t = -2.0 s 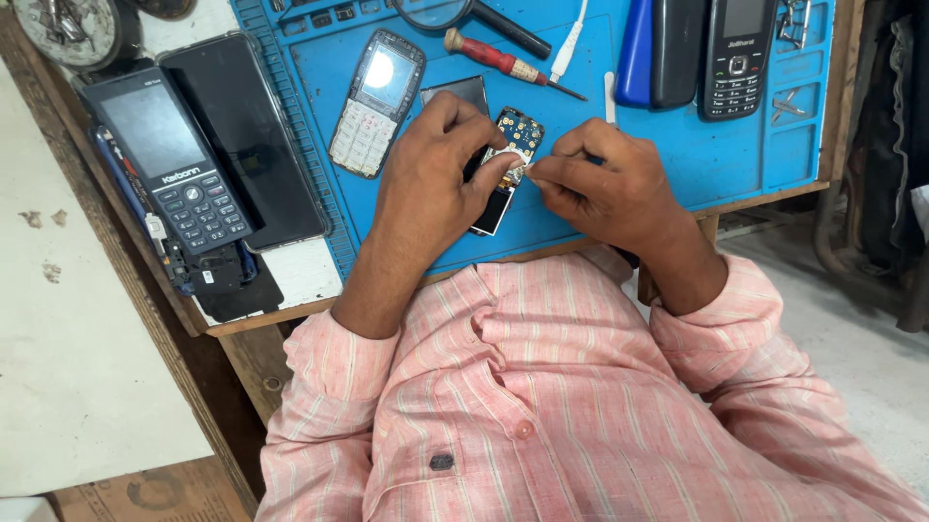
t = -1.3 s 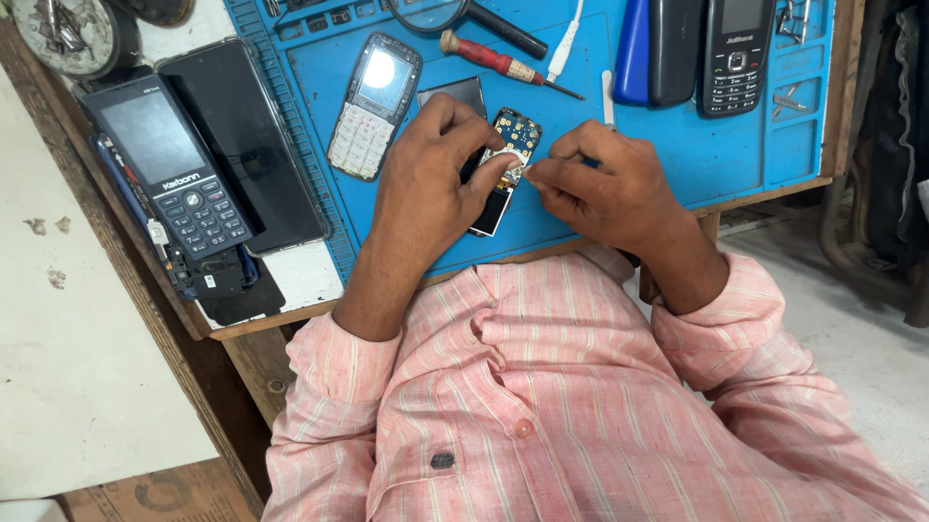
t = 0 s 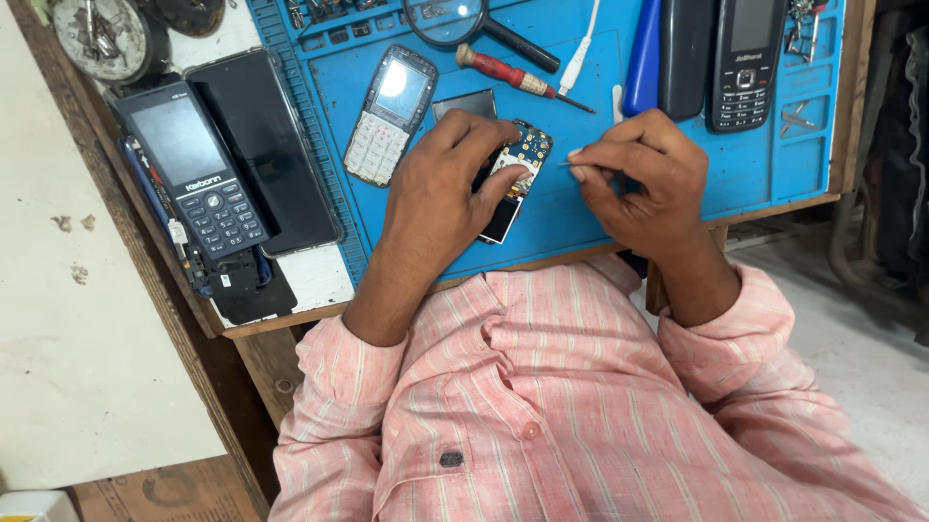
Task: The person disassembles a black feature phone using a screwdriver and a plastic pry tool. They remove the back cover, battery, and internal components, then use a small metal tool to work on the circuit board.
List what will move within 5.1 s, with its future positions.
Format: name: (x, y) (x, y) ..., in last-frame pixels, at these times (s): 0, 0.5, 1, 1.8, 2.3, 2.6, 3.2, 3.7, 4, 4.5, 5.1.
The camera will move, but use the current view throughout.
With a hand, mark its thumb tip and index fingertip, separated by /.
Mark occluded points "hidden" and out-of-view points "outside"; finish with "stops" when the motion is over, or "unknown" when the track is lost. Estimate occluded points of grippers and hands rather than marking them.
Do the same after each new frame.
phone circuit board with screen: (514, 181) (512, 183) (510, 182) (506, 179) (510, 178) (507, 179) (505, 179) (494, 181) (495, 185) (499, 207) (493, 193)
small thin metal blade tool: (568, 162) (554, 168) (558, 152) (527, 171) (529, 177) (525, 176) (581, 114) (576, 118) (552, 133) stops
left hand: (524, 173)/(511, 136) (506, 181)/(515, 158) (514, 192)/(507, 168) (517, 213)/(511, 138) (522, 204)/(511, 140) (524, 202)/(507, 145) (520, 200)/(501, 141) (511, 202)/(489, 142) (508, 210)/(493, 151) (500, 212)/(503, 168) (504, 221)/(489, 162)
right hand: (574, 161)/(578, 153) (562, 166)/(564, 157) (577, 150)/(569, 142) (531, 175)/(535, 163) (538, 176)/(539, 169) (529, 175)/(537, 166) (575, 140)/(583, 122) (572, 150)/(575, 126) (546, 175)/(553, 141) (544, 187)/(554, 143) (545, 184)/(550, 145)

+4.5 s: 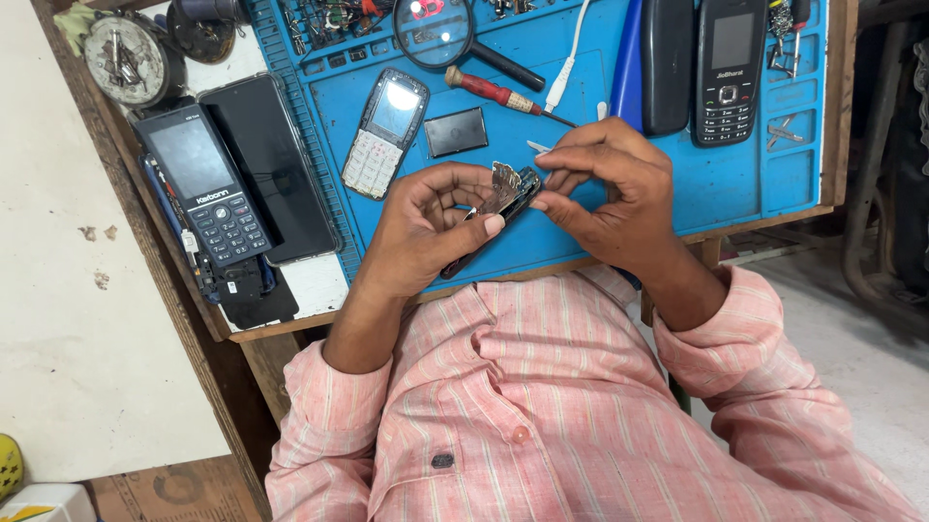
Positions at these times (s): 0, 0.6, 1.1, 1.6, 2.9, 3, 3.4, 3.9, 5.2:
small thin metal blade tool: (540, 148) (539, 150) (553, 178) (537, 193) (531, 185) (533, 201) (532, 200) (545, 180) (533, 203)
left hand: (493, 223)/(496, 181) (496, 231)/(480, 175) (493, 233)/(494, 193) (492, 237)/(494, 203) stops
right hand: (533, 199)/(542, 156) (536, 195)/(538, 158) (563, 184)/(557, 171) (546, 199)/(549, 183) (544, 194)/(544, 183) (542, 201)/(544, 190) (542, 202)/(547, 195) (551, 185)/(557, 172) (543, 206)/(542, 195)

